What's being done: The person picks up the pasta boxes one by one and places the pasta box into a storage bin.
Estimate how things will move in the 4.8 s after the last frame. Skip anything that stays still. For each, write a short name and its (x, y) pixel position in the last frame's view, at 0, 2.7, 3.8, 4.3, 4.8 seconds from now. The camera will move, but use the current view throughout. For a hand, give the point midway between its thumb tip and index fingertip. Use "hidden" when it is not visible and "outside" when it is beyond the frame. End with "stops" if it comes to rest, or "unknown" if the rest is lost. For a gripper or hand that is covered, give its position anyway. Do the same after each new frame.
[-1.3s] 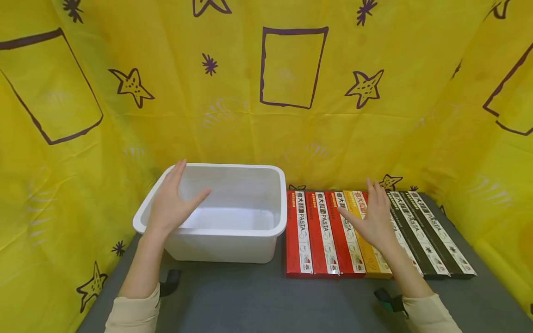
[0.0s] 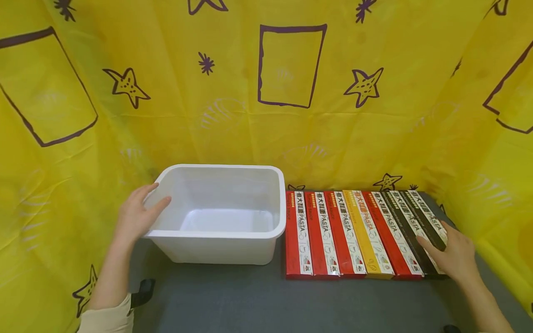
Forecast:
black and white pasta box: (434, 228) (439, 224) (396, 195) (342, 189) (295, 191)
right hand: (431, 230) (457, 254) (422, 219) (370, 208) (325, 203)

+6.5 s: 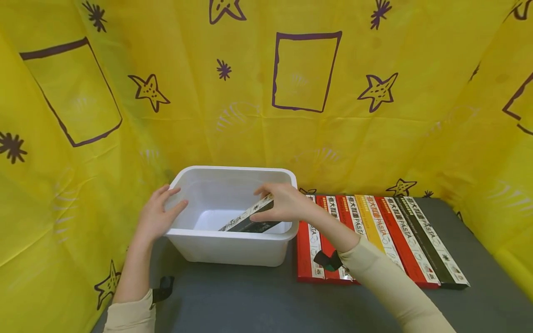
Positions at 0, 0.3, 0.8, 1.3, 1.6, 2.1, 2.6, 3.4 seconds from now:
black and white pasta box: (249, 220) (250, 227) (235, 231) stops
right hand: (250, 207) (246, 204) (267, 197) (306, 202) (323, 211) (355, 225) (380, 229) (424, 237)

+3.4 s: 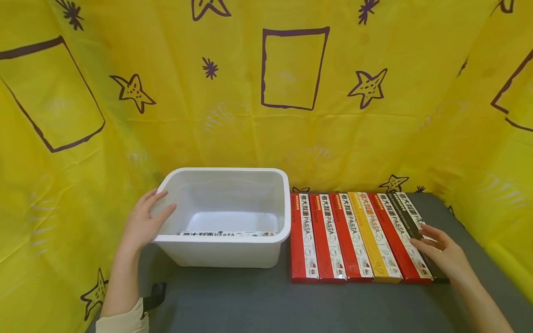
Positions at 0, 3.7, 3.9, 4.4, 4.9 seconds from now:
black and white pasta box: (414, 225) hidden (422, 228) (423, 222) (399, 212)

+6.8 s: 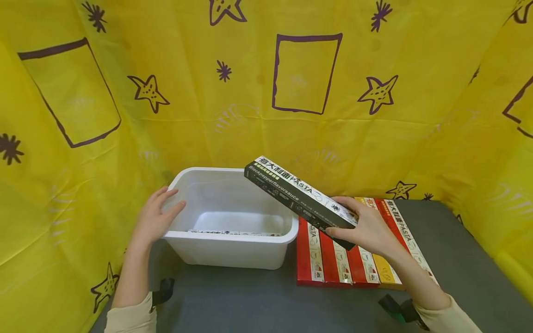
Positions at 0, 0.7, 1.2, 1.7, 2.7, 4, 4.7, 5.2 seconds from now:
black and white pasta box: (301, 199) (274, 199) (259, 202) (247, 209) (239, 221) stops
right hand: (327, 216) (300, 207) (281, 196) (264, 200) (283, 193) (353, 231) (375, 246) (398, 252)

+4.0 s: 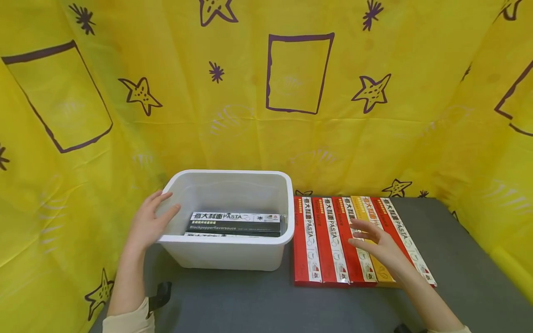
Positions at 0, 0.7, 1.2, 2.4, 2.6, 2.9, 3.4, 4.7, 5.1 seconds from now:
red and white pasta box: (403, 239) (403, 239) (403, 239) (400, 236) (402, 237) (400, 236) hidden (400, 222) (383, 216)
right hand: (349, 231) (371, 245) (395, 250) (415, 261) (417, 262) (412, 266) unknown

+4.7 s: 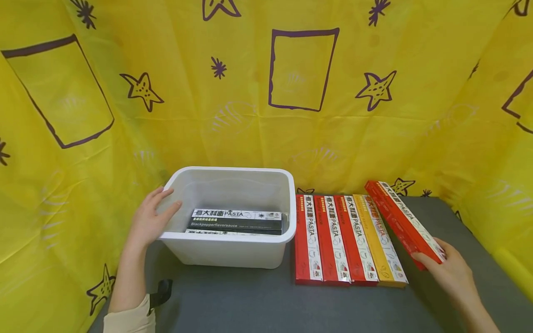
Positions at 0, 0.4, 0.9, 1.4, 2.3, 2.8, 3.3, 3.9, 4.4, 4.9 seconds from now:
red and white pasta box: (405, 223) (389, 217) (369, 208) (347, 200) (294, 199) (267, 207) (249, 209) (250, 216) (231, 228) (231, 228)
right hand: (426, 246) (412, 239) (393, 230) (374, 220) (326, 213) (302, 201) (280, 199) (261, 204) (259, 205) (289, 207)

